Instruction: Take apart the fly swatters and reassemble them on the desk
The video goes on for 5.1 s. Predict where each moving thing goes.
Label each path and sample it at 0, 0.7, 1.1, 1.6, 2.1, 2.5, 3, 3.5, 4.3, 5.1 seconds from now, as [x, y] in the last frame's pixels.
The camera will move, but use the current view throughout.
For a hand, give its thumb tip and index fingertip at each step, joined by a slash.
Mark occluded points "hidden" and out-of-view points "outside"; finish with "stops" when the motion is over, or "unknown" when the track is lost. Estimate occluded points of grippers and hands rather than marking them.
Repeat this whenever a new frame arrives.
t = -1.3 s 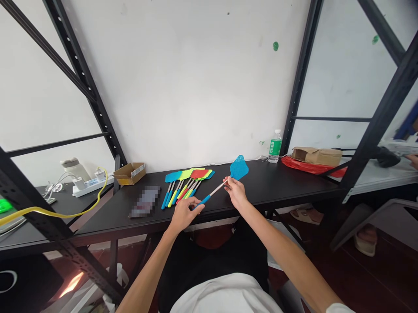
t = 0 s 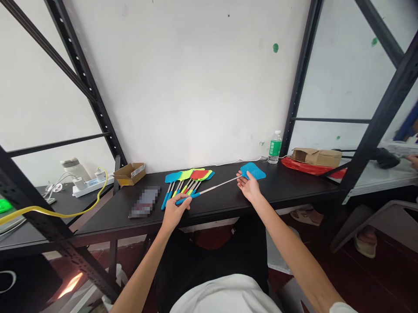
right hand: [246, 171]/[241, 172] [243, 172]/[239, 176] [242, 172]/[240, 177] [241, 173]/[240, 177] [241, 173]/[240, 177] [241, 174]/[240, 178] [241, 174]/[240, 177] [241, 173]/[239, 177] [236, 173]/[234, 178] [237, 173]/[234, 178]

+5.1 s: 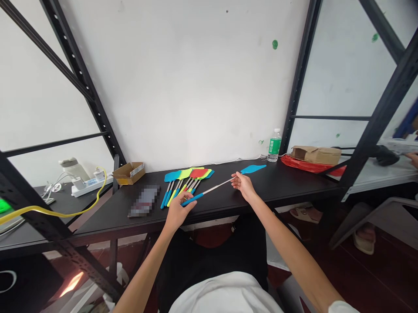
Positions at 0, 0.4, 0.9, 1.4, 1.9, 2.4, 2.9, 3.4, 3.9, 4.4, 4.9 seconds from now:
left hand: [196, 200]/[193, 199] [193, 197]/[192, 206] [196, 200]/[194, 200] [195, 198]/[194, 203] [199, 200]/[199, 197] [209, 203]/[207, 204] [213, 200]/[214, 214] [208, 203]/[202, 216] [191, 203]/[190, 209] [184, 197]/[183, 195] [190, 198]/[190, 197]
right hand: [236, 171]/[233, 176] [237, 170]/[234, 175] [235, 172]/[232, 177] [235, 172]/[232, 177] [224, 174]/[221, 184] [212, 185]/[217, 200] [222, 174]/[229, 188] [238, 164]/[245, 176] [256, 159]/[260, 168] [246, 160]/[250, 171] [248, 162]/[254, 170]

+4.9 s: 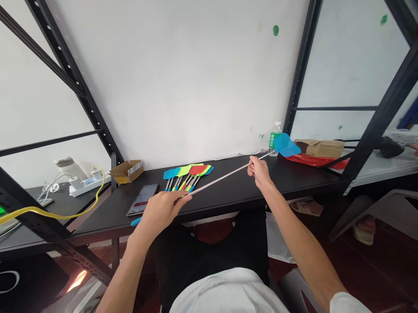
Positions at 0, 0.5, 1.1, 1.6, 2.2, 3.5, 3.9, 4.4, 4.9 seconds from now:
blue telescopic fly swatter: [222, 177] [219, 175] [220, 166] [204, 162] [204, 172] [204, 173] [207, 175] [211, 179] [209, 179]
left hand: [188, 196]/[189, 194] [168, 195]/[165, 200] [167, 189]/[169, 182] [142, 172]/[150, 188] [139, 177]/[133, 199] [141, 181]/[136, 201] [162, 182]/[158, 203] [178, 184]/[173, 205] [176, 183]/[172, 204]
right hand: [248, 157]/[254, 164] [265, 154]/[270, 161] [273, 150]/[275, 160] [273, 146]/[275, 157] [269, 147]/[271, 157] [268, 151]/[270, 159] [252, 154]/[253, 164] [235, 164]/[233, 181] [235, 158]/[228, 172]

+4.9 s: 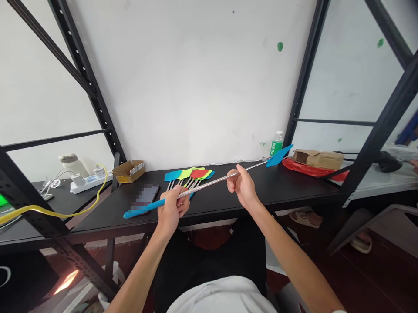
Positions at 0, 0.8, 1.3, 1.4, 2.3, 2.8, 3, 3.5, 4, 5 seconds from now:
blue telescopic fly swatter: [212, 183] [208, 180] [206, 184] [204, 183] [199, 186] [219, 184] [216, 186] [214, 185] [218, 189] [231, 166]
left hand: [181, 185]/[176, 205] [147, 177]/[139, 198] [143, 176]/[136, 197] [142, 176]/[135, 198] [158, 179]/[153, 199] [160, 186]/[147, 208] [157, 189]/[143, 213] [157, 186]/[146, 211] [183, 190]/[171, 212] [214, 206]/[212, 212]
right hand: [238, 164]/[231, 177] [294, 164]/[284, 162] [285, 175]/[274, 169] [280, 176]/[273, 170] [254, 177]/[244, 174] [273, 174]/[265, 170] [269, 173]/[261, 171] [263, 174]/[253, 170] [246, 178]/[235, 176] [221, 181]/[217, 185]

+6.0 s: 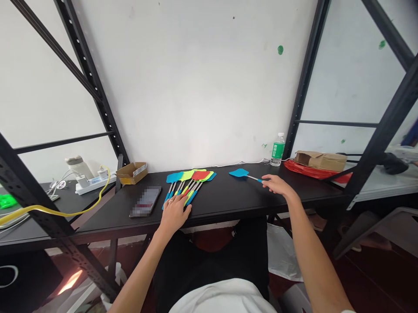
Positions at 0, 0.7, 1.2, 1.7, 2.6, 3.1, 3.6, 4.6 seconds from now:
blue telescopic fly swatter: [251, 177] [251, 180] [261, 177] stops
red telescopic fly swatter: [194, 183] [194, 186] [189, 190] [189, 193] [211, 184] [215, 191] [212, 190] [218, 182]
left hand: [189, 204]/[189, 197] [188, 203]/[186, 199] [190, 204]/[183, 201] [187, 208]/[181, 208] [191, 201]/[193, 198] [194, 201]/[196, 201] [189, 197]/[192, 194] [204, 199]/[202, 208]
right hand: [262, 182]/[262, 178] [266, 190]/[265, 184] [271, 189]/[272, 186] [268, 182]/[270, 181] [240, 183]/[234, 169] [239, 181]/[232, 180] [232, 177]/[228, 179] [219, 181]/[209, 183]

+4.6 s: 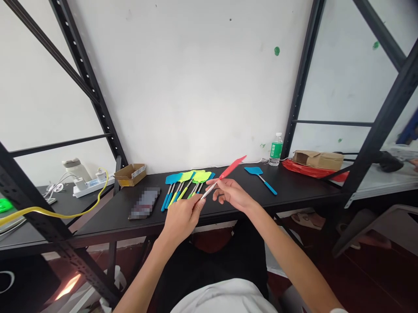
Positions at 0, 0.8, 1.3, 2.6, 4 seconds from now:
red telescopic fly swatter: [216, 183] [214, 191] [218, 185] [226, 182] [229, 183]
left hand: [203, 200]/[202, 209] [208, 200]/[211, 211] [198, 200]/[198, 199] [206, 203]/[206, 208] [197, 206]/[192, 219]
right hand: [218, 182]/[208, 184] [217, 181]/[214, 187] [226, 175]/[223, 179] [225, 174]/[221, 184] [253, 161]/[250, 168]

